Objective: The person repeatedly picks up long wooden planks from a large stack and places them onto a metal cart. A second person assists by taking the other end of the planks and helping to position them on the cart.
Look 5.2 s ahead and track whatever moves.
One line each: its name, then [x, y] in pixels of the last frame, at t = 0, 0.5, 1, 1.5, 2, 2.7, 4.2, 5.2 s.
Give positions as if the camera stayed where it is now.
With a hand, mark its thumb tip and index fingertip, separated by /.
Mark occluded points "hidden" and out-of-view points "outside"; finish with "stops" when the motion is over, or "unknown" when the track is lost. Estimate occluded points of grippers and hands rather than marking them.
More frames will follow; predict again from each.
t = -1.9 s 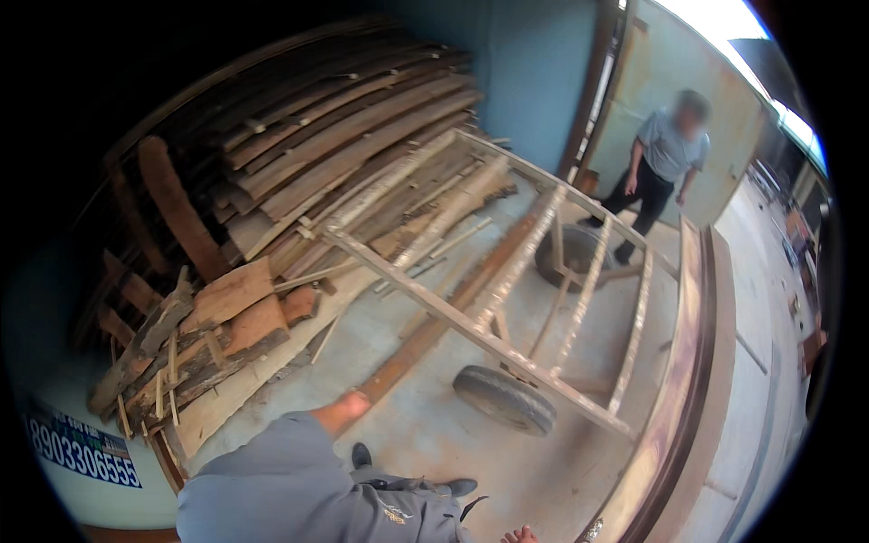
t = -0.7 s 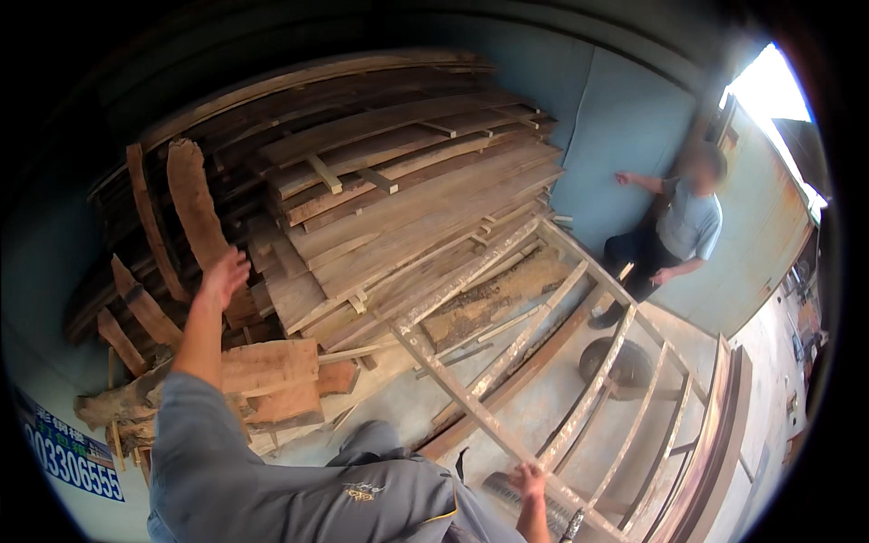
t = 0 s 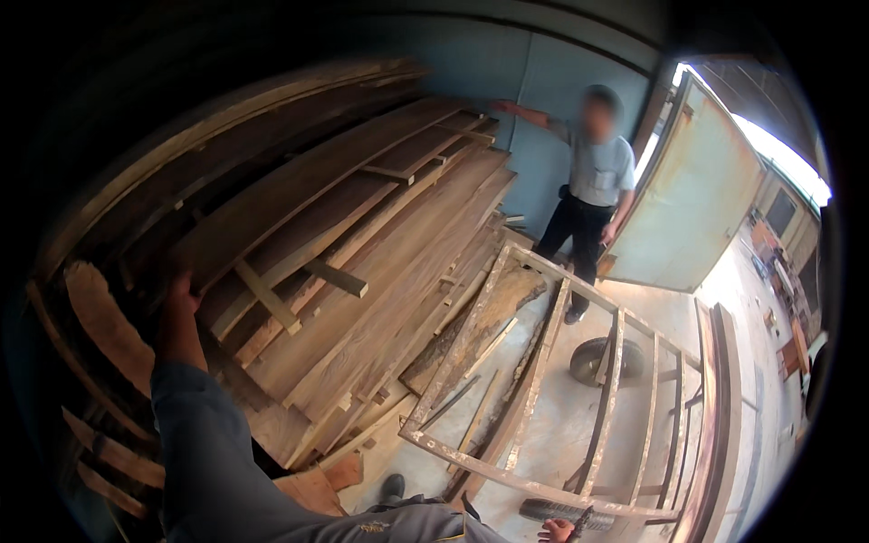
wide light tan plank: [306, 179] [327, 183] [454, 229] [444, 234] [494, 278] [606, 428] [687, 496] [715, 487]
left hand: [185, 265]/[185, 268] [234, 266]/[238, 259] [486, 358]/[483, 347] [425, 379]/[433, 380] [374, 382]/[418, 385] [558, 527]/[552, 518] outside outside
right hand: [545, 520]/[545, 518] [559, 506]/[560, 506] [569, 451]/[563, 441] [474, 370]/[465, 371] [556, 423]/[549, 420] [635, 529]/[627, 526] outside outside

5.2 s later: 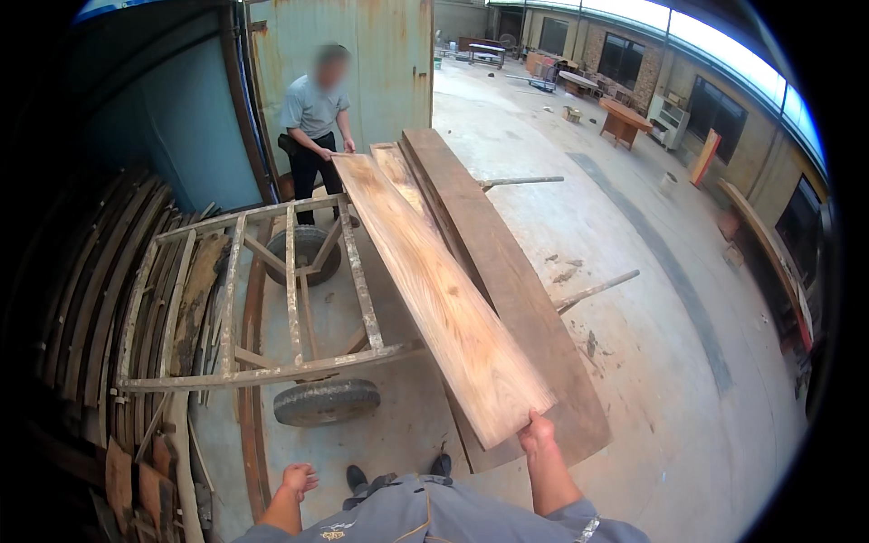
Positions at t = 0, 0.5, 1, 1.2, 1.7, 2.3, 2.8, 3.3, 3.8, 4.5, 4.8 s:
wide light tan plank: [434, 288] [420, 284] [433, 284] [435, 285] [428, 283] [430, 283] [429, 281] [424, 234] stops
left hand: [308, 466]/[309, 466] [309, 475]/[309, 474] [302, 481]/[303, 481] [302, 480]/[303, 481] [304, 479]/[305, 479] [271, 494]/[270, 491] outside outside outside [61, 405]/[70, 410] [40, 350]/[51, 358]
right hand: [532, 410]/[526, 407] [498, 423]/[489, 421] [504, 416]/[495, 414] [502, 417]/[497, 413] [512, 433]/[511, 432] [464, 408]/[468, 399] [462, 402]/[469, 388] [426, 400]/[434, 391] [332, 458]/[339, 459] [194, 366]/[197, 362] [228, 389]/[232, 386]

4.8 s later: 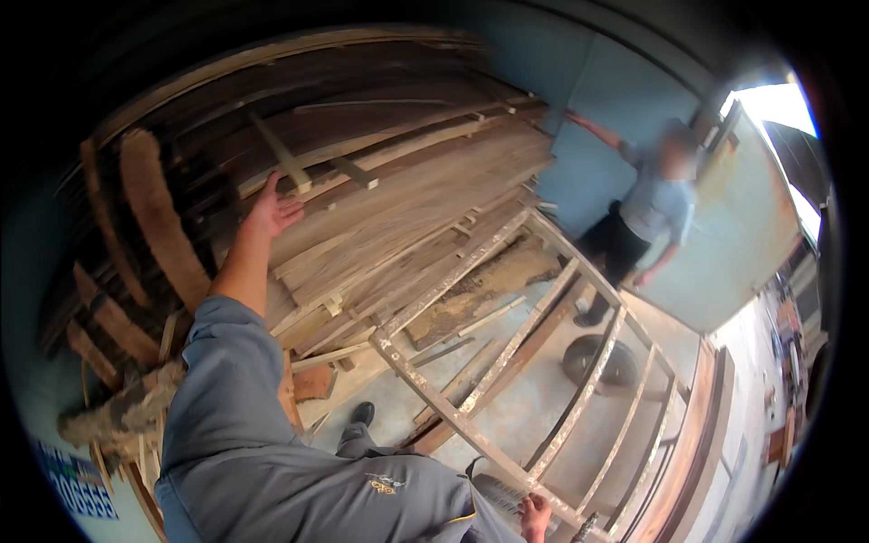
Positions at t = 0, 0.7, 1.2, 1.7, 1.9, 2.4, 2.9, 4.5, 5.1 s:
pale yellow spacer stick: [280, 152] [189, 259] [143, 330] [157, 326] [166, 342] [173, 320] [180, 260] hidden hidden
thin wooden spacer stick: [369, 103] [369, 103] [369, 103] [369, 103] [369, 103] [336, 106] [225, 177] hidden hidden
left hand: [275, 173]/[283, 194] [252, 302]/[243, 307] [213, 394]/[205, 395] [227, 409]/[221, 408] [233, 412]/[229, 410] [237, 398]/[234, 395] [255, 348]/[243, 343] [199, 464]/[195, 468] [226, 173]/[230, 185]
right hand: [525, 495]/[526, 492] [506, 430]/[506, 421] [377, 151]/[382, 132] [378, 108]/[385, 93] [386, 108]/[389, 94] [366, 110]/[373, 106] [229, 173]/[235, 186] [357, 314]/[353, 311] [287, 198]/[284, 199]

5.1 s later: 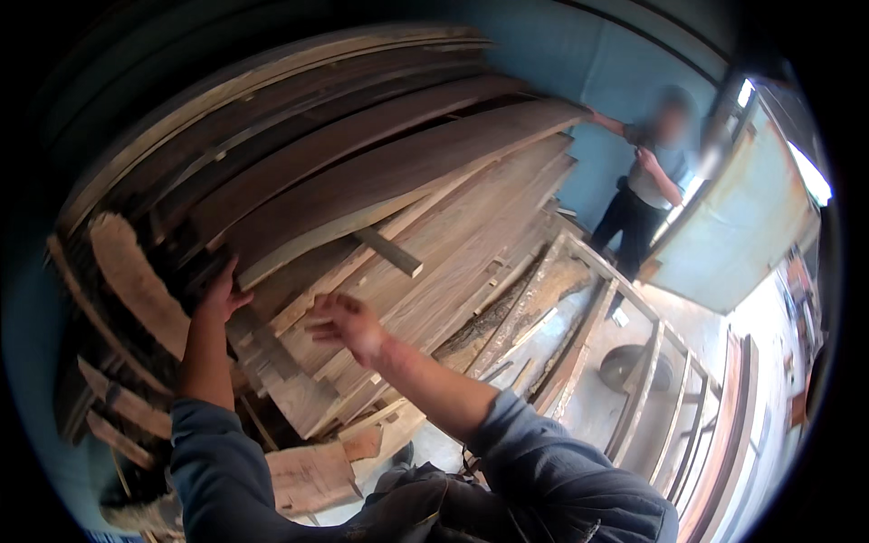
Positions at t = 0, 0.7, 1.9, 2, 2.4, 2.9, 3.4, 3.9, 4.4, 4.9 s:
reddish plank with cream edge: [401, 174] [453, 201] [578, 407] [577, 407] [587, 419] [631, 488] [664, 509] [670, 497] stops
left hand: [231, 256]/[238, 264] [260, 299]/[267, 298] [476, 530]/outside [459, 514]/[441, 520] [513, 518]/[489, 517] outside outside [463, 523]/[451, 514] [293, 413]/[285, 399] [189, 324]/[199, 327]
right hand: [324, 304]/[317, 299] [471, 450]/[460, 436] [516, 523]/[511, 520] [525, 524]/[520, 521] [540, 542]/[531, 534] outside outside outside outside outside

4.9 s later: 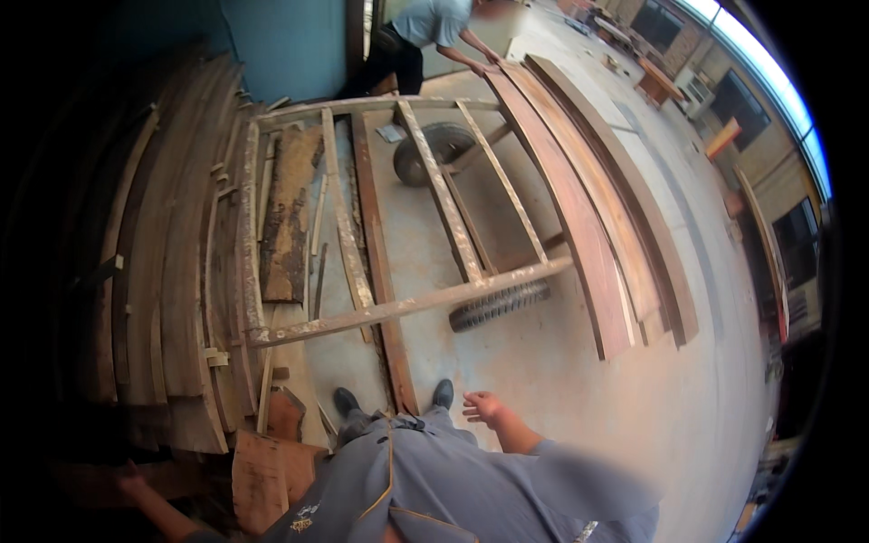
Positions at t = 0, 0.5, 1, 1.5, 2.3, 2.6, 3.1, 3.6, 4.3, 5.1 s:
reddish plank with cream edge: [563, 204] [563, 204] [563, 204] [589, 228] [519, 160] stops
plain reddish-brown plank: hidden hidden hidden hidden [56, 254] [57, 251] [64, 242] [79, 237] [141, 215] [190, 242]
left hand: [97, 460]/[108, 458] [85, 436]/[92, 432] [383, 331]/[378, 331] [495, 341]/[484, 339] [75, 424]/[80, 421] [60, 417]/[69, 427] [56, 395]/[64, 397] [82, 410]/[94, 406] [167, 343]/[191, 334] [137, 408]/[177, 377]
right hand: [464, 391]/[465, 394] [485, 360]/[485, 363] [618, 365]/[607, 377] [630, 340]/[615, 344] [518, 360]/[516, 363] [471, 380]/[476, 373] [481, 373]/[489, 364] [478, 359]/[484, 355] [200, 301]/[196, 312] [244, 370]/[253, 369]

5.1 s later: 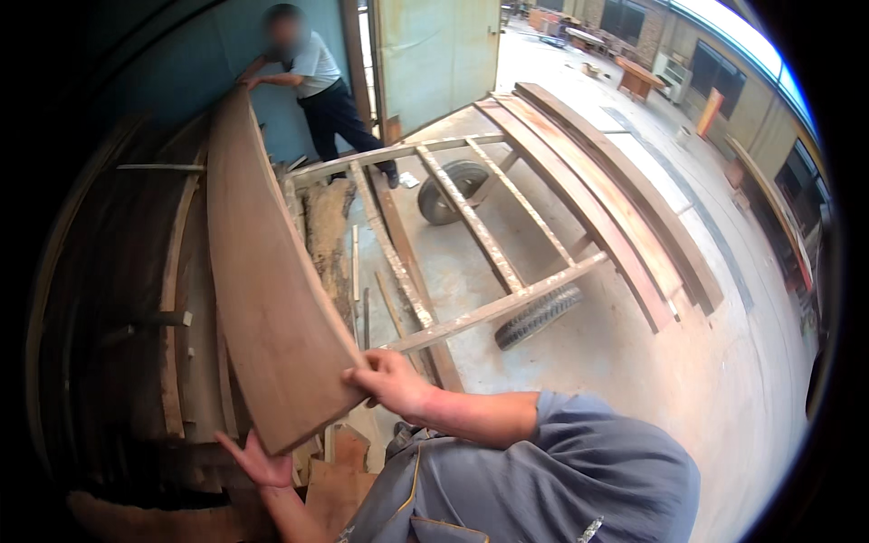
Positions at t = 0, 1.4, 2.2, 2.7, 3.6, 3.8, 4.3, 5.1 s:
plain reddish-brown plank: [265, 278] [571, 245] [592, 228] [592, 228] [505, 214] stops
dark brown spacer stick: [149, 320] [149, 320] [149, 320] [149, 320] [149, 320] [149, 320] [149, 320] [238, 329]
left hand: [219, 432]/[263, 400] [603, 355]/[595, 370] [586, 308]/[581, 308] [597, 309]/[585, 306] [164, 459]/[179, 462] [154, 450]/[180, 448] [154, 440]/[170, 437] [164, 444]/[175, 438]
right hand: [348, 370]/[350, 374] [636, 343]/[625, 346] [628, 354]/[614, 362] [641, 344]/[627, 350] [557, 362]/[560, 365] [497, 361]/[498, 350] [246, 324]/[245, 294] [338, 367]/[333, 357]

